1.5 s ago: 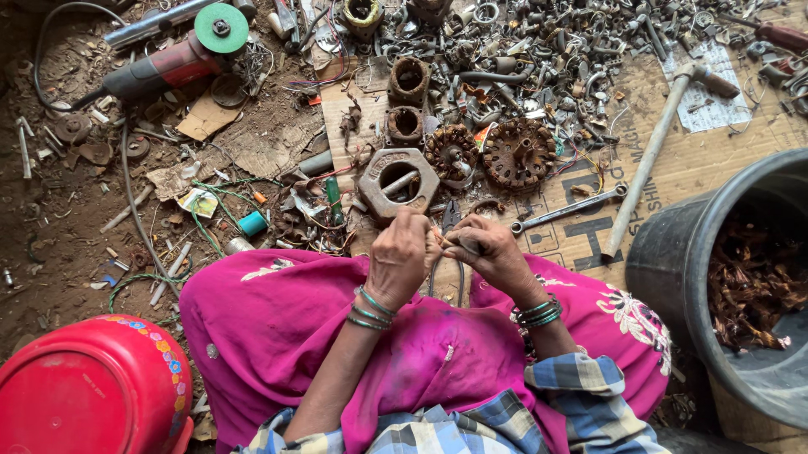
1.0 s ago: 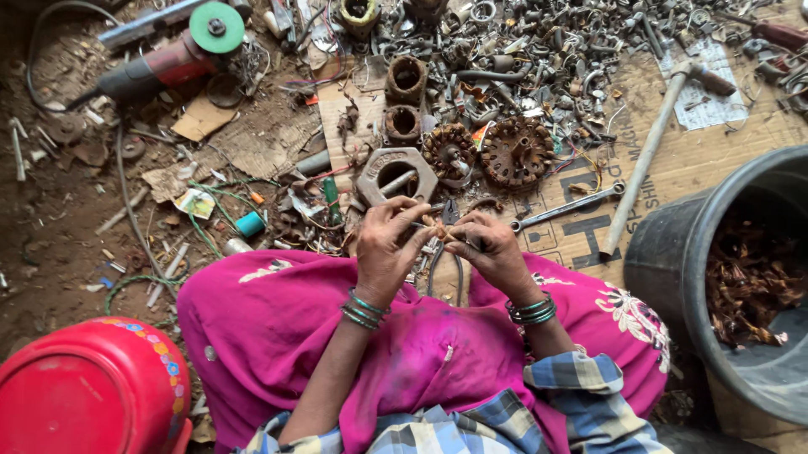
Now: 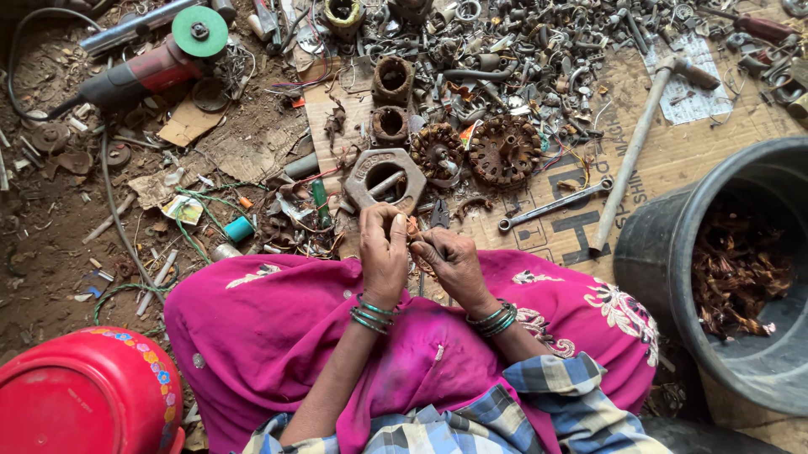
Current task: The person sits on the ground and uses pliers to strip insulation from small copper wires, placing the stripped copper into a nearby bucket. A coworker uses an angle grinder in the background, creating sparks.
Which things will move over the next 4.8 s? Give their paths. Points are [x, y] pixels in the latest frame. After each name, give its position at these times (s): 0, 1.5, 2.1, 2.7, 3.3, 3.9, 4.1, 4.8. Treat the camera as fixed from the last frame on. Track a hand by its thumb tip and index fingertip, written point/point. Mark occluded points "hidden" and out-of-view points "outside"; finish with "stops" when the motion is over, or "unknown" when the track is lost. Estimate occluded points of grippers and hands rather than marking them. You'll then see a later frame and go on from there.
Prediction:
knife with orange handle: [441, 251] [433, 249] [454, 259] [453, 265] [456, 270] [466, 244] [462, 250] [469, 244]
small copper wire bundle: [413, 231] [416, 226] [435, 226] [435, 224] [418, 256] [430, 227] [426, 240] [432, 232]
left hand: [400, 215]/[398, 216] [407, 215]/[404, 215] [372, 200]/[367, 192] [425, 215]/[430, 217] [361, 190]/[359, 182] [374, 212]/[370, 181] [414, 230]/[420, 200] [428, 221]/[425, 218]
right hand: [414, 247]/[420, 247] [413, 242]/[429, 256] [439, 235]/[428, 235] [440, 238]/[430, 236] [431, 253]/[423, 262] [443, 243]/[434, 243] [433, 254]/[423, 252] [437, 234]/[442, 225]

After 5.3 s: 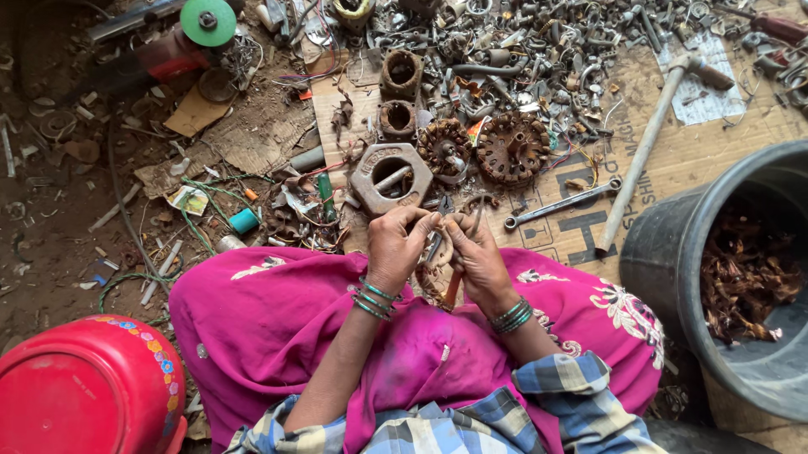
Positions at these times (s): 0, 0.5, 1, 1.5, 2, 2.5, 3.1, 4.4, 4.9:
knife with orange handle: [463, 259] [466, 254] [459, 251] [462, 261] [496, 248] [499, 274] [485, 284] [452, 285] [460, 290]
small copper wire bundle: [437, 250] [424, 237] [429, 230] [425, 206] [433, 206] [420, 230] [418, 241] [420, 236] [439, 227]
left hand: [436, 216]/[430, 216] [415, 202]/[415, 198] [418, 185]/[422, 190] [424, 206]/[438, 202] [428, 210]/[445, 211] [407, 196]/[421, 216] [409, 203]/[415, 236] [414, 219]/[417, 232] [449, 225]/[428, 239]
right hand: [453, 225]/[445, 222] [441, 246]/[431, 245] [437, 243]/[431, 234] [448, 238]/[449, 221] [495, 252]/[488, 248] [474, 253]/[481, 266] [452, 260]/[475, 286] [455, 270]/[464, 297] [462, 260]/[471, 284]

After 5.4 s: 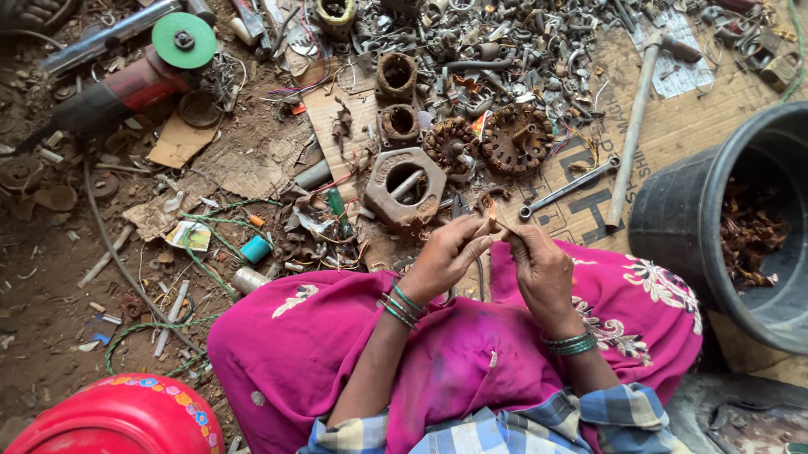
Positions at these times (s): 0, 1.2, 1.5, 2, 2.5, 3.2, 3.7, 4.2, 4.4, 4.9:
knife with orange handle: [523, 252] [566, 211] [507, 212] [481, 224] [483, 276] [494, 212] [488, 229] [481, 232] [490, 230] [483, 229]
small copper wire bundle: [491, 221] [470, 216] [463, 208] [451, 212] [439, 238] [455, 203] [458, 200] [453, 208] stops
left hand: [489, 241]/[490, 228] [477, 241]/[474, 226] [471, 235]/[466, 215] [451, 237]/[448, 213] [447, 257]/[444, 254] [460, 228]/[456, 209] [464, 224]/[459, 206] [456, 228]/[453, 218] [456, 230]/[451, 216] [450, 224]/[444, 218]
right hand: [508, 238]/[506, 234] [533, 203]/[532, 195] [477, 216]/[476, 204] [467, 221]/[476, 220] [474, 248]/[476, 258] [473, 214]/[467, 215] [474, 212]/[466, 211] [468, 216]/[461, 214] [477, 209]/[468, 222] [464, 216]/[459, 223]

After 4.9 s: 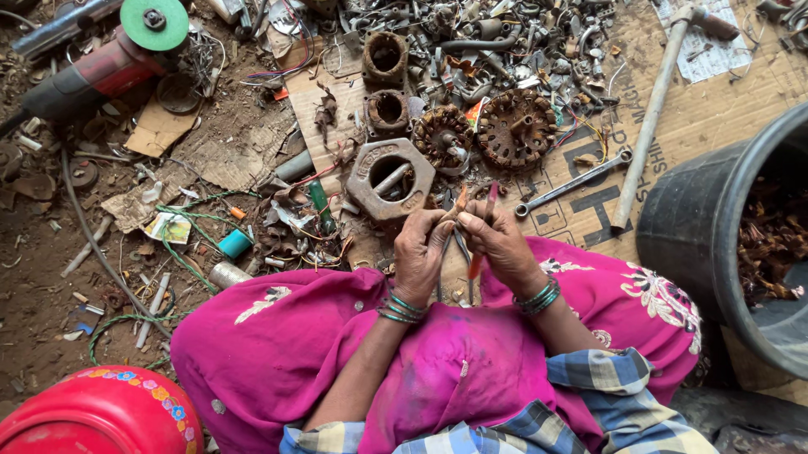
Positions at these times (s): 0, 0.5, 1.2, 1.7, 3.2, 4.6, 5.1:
knife with orange handle: [484, 231] [491, 228] [506, 228] [504, 228] [496, 233] [525, 228] [494, 241]
small copper wire bundle: [456, 208] [393, 184] [463, 218] [464, 225] [463, 228] [480, 234] [463, 223]
left hand: [450, 224]/[445, 218] [370, 187]/[385, 183] [444, 219]/[454, 209] [455, 227]/[456, 221] [458, 221]/[442, 235] [488, 247]/[464, 252] [459, 235]/[442, 238]
right hand: [465, 216]/[459, 223] [462, 222]/[465, 220] [479, 221]/[472, 213] [470, 229]/[468, 218] [466, 221]/[478, 214] [510, 211]/[489, 218] [479, 217]/[466, 214]

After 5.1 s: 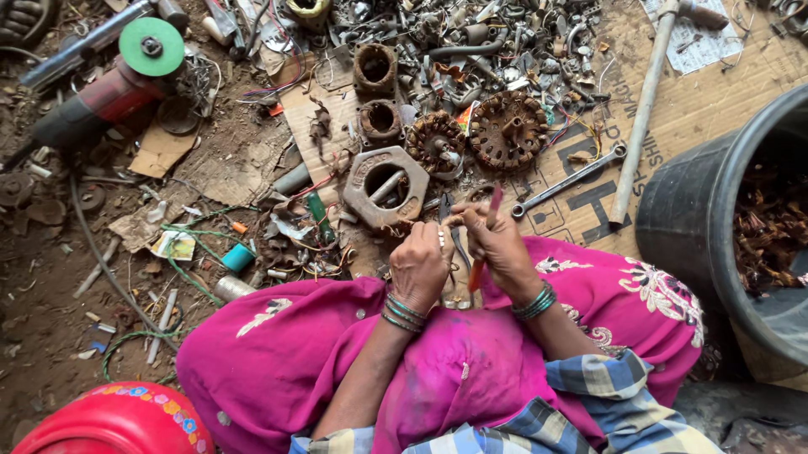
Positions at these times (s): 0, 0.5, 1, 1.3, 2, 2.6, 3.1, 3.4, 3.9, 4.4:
knife with orange handle: [485, 240] [513, 225] [497, 223] [503, 224] [510, 223] [485, 246] [484, 238] [450, 270] [435, 291] [421, 280]
small copper wire bundle: [453, 223] [469, 218] [469, 218] [458, 223] [456, 218] [452, 230] [448, 241] [428, 246] [412, 272] [391, 257]
left hand: [450, 235]/[433, 239] [450, 226]/[468, 219] [458, 230]/[444, 233] [463, 248]/[445, 213] [444, 224]/[444, 218] [435, 228]/[446, 243] [435, 226]/[442, 251] [424, 215]/[419, 231] [419, 221]/[400, 242] [385, 210]/[382, 209]
right hand: [468, 217]/[456, 214] [487, 210]/[484, 196] [476, 221]/[472, 196] [470, 215]/[462, 214] [489, 194]/[480, 212] [477, 208]/[462, 226] [463, 223]/[450, 237] [439, 247]/[430, 260] [420, 266]/[414, 282] [392, 258]/[388, 269]

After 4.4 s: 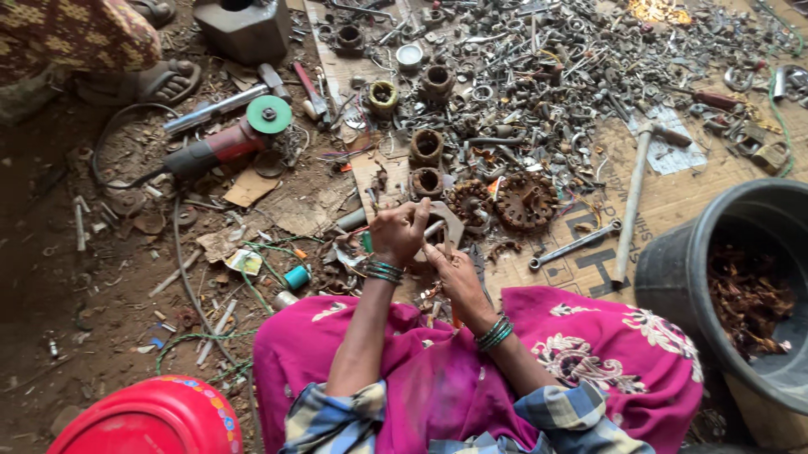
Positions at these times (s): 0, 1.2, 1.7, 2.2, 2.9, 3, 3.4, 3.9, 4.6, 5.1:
knife with orange handle: [451, 271] [435, 279] [445, 279] [459, 249] [442, 257] [434, 254] [431, 259] [466, 262] [440, 261] [436, 265]
small copper wire bundle: [425, 250] hidden [415, 247] hidden hidden hidden hidden [430, 229] hidden hidden
left hand: [428, 203]/[422, 210] [419, 195]/[415, 205] [427, 197]/[418, 207] [432, 191]/[427, 202] [408, 178]/[404, 207] [401, 175]/[399, 202] [400, 179]/[397, 201] [432, 193]/[425, 210] [409, 187]/[404, 215] [406, 185]/[402, 206]
right hand: [428, 246]/[422, 261] [418, 255]/[416, 253] [428, 256]/[431, 259] [444, 225]/[445, 238] [420, 227]/[419, 249] [419, 235]/[414, 243] [416, 245]/[412, 242] [450, 242]/[445, 237] [429, 249]/[412, 236] [424, 252]/[418, 253]

